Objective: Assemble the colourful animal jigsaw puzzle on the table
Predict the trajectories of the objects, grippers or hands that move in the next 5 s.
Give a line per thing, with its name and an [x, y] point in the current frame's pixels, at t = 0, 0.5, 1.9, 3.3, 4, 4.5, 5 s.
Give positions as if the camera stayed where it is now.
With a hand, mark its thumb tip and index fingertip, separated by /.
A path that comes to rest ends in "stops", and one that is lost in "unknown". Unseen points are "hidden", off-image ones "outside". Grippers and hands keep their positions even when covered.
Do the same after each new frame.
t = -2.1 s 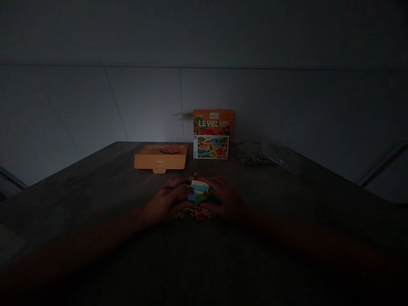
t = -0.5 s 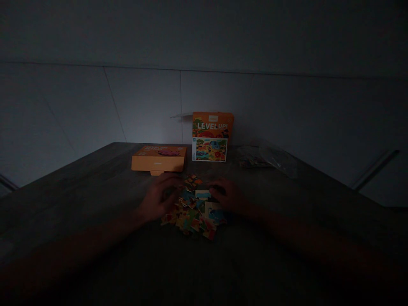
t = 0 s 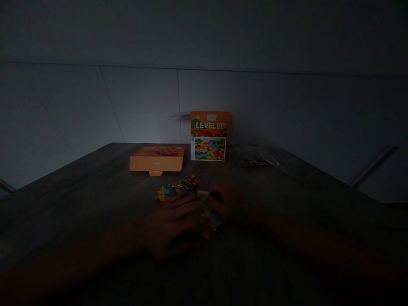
cream, blue and green edge puzzle piece: [203, 196] [197, 192] [196, 204] stops
pile of colourful puzzle pieces: [183, 197] [180, 194] [168, 189] [165, 190] stops
left hand: [188, 238]/[208, 220] [186, 226]/[199, 218] [172, 182]/[169, 180] [166, 178]/[165, 178] [165, 180]/[164, 173] [160, 177]/[161, 177] [172, 184]/[173, 177]
right hand: [208, 197]/[210, 198] [206, 190]/[212, 197] [206, 213]/[204, 208] [210, 212]/[204, 206] stops

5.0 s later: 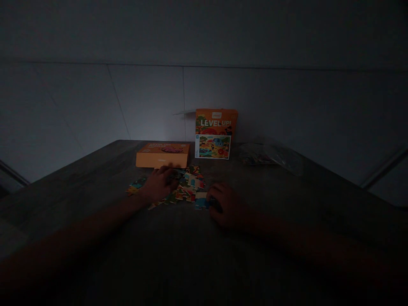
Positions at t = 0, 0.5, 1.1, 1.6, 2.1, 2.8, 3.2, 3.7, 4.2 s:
cream, blue and green edge puzzle piece: [201, 200] [201, 200] [194, 202] [188, 204] [194, 203] [200, 200] [199, 199] [198, 197] [197, 197]
blue elephant puzzle piece: hidden hidden [203, 199] [209, 197] [210, 200] [201, 223] [198, 222] [198, 221] [201, 217]
left hand: [177, 181]/[178, 174] [172, 175]/[167, 172] [192, 216]/[196, 200] [190, 209]/[194, 198] [192, 219]/[201, 210] [192, 215]/[201, 203] [189, 215]/[199, 210] [189, 206]/[194, 201] [188, 202]/[190, 201]
right hand: [213, 208]/[208, 202] [213, 209]/[208, 203] [209, 203]/[202, 187] [214, 190]/[210, 179] [214, 190]/[207, 188] [196, 248]/[207, 216] [202, 236]/[205, 217] [208, 221]/[199, 207] [211, 217]/[201, 210]

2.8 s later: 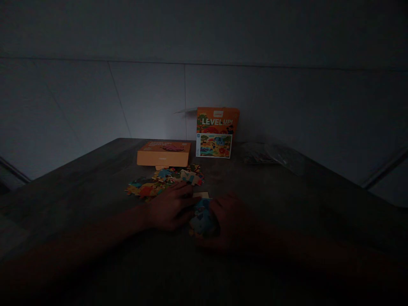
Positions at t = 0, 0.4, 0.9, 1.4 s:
left hand: [192, 214]/[202, 203] [189, 214]/[200, 209] [190, 205]/[195, 200] [189, 201]/[191, 200]
right hand: [197, 247]/[208, 215] [202, 235]/[206, 217] [209, 221]/[200, 206] [211, 217]/[201, 209]

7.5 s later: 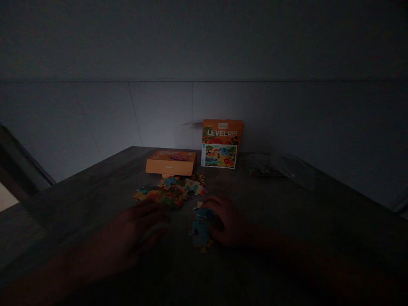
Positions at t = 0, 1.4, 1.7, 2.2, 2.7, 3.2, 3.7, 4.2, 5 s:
blue elephant puzzle piece: [201, 235] [201, 235] [205, 238] [201, 238] [198, 242] [179, 190] [167, 184] stops
blue and yellow puzzle piece: hidden [205, 213] [211, 204] [213, 208] [211, 209] [212, 211] [208, 215] [205, 215] [204, 222]
left hand: [166, 235]/[172, 227] [191, 235]/[207, 224] [194, 256]/[203, 242] [187, 246]/[199, 231] [188, 256]/[191, 230] [173, 193]/[167, 191] [191, 231]/[204, 216] [190, 232]/[205, 226] [188, 226]/[196, 219]
right hand: [210, 231]/[201, 212] [207, 218]/[205, 208] [214, 198]/[210, 188] [213, 205]/[208, 199] [211, 216]/[204, 194] [210, 219]/[205, 196] [206, 228]/[201, 197] [215, 222]/[202, 203] [211, 222]/[202, 214]

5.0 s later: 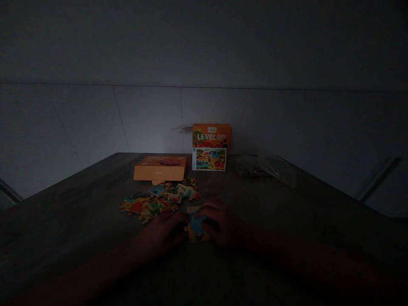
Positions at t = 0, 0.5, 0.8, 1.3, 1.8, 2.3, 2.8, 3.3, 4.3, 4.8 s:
blue and yellow puzzle piece: [197, 228] [197, 228] [197, 229] [197, 228] [197, 229] [197, 230] [197, 230] [197, 231] [198, 237] [197, 236]
left hand: [180, 234]/[189, 226] [180, 233]/[190, 224] [180, 232]/[188, 229] [181, 233]/[188, 230] [180, 232]/[189, 229] [180, 232]/[187, 230] [180, 235]/[186, 234] [180, 235]/[186, 237] [184, 240]/[190, 232] [184, 239]/[189, 233]
right hand: [204, 227]/[194, 220] [206, 229]/[196, 220] [206, 228]/[197, 216] [207, 228]/[198, 215] [206, 230]/[195, 214] [205, 231]/[195, 217] [205, 233]/[195, 217] stops

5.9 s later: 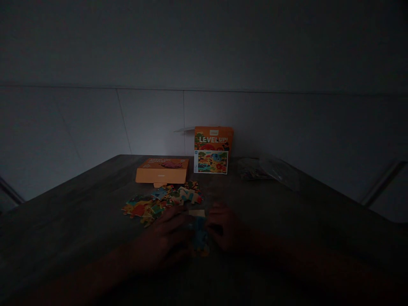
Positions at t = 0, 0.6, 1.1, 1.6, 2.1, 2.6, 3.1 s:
left hand: [188, 249]/[196, 238] [184, 245]/[197, 229] [181, 258]/[200, 246] [185, 252]/[197, 240] [171, 217]/[177, 198] [163, 222]/[164, 201] [161, 197]/[158, 192]
right hand: [209, 227]/[206, 231] [210, 226]/[206, 229] [207, 230]/[200, 217] [199, 262]/[193, 215] [201, 261]/[195, 212] stops

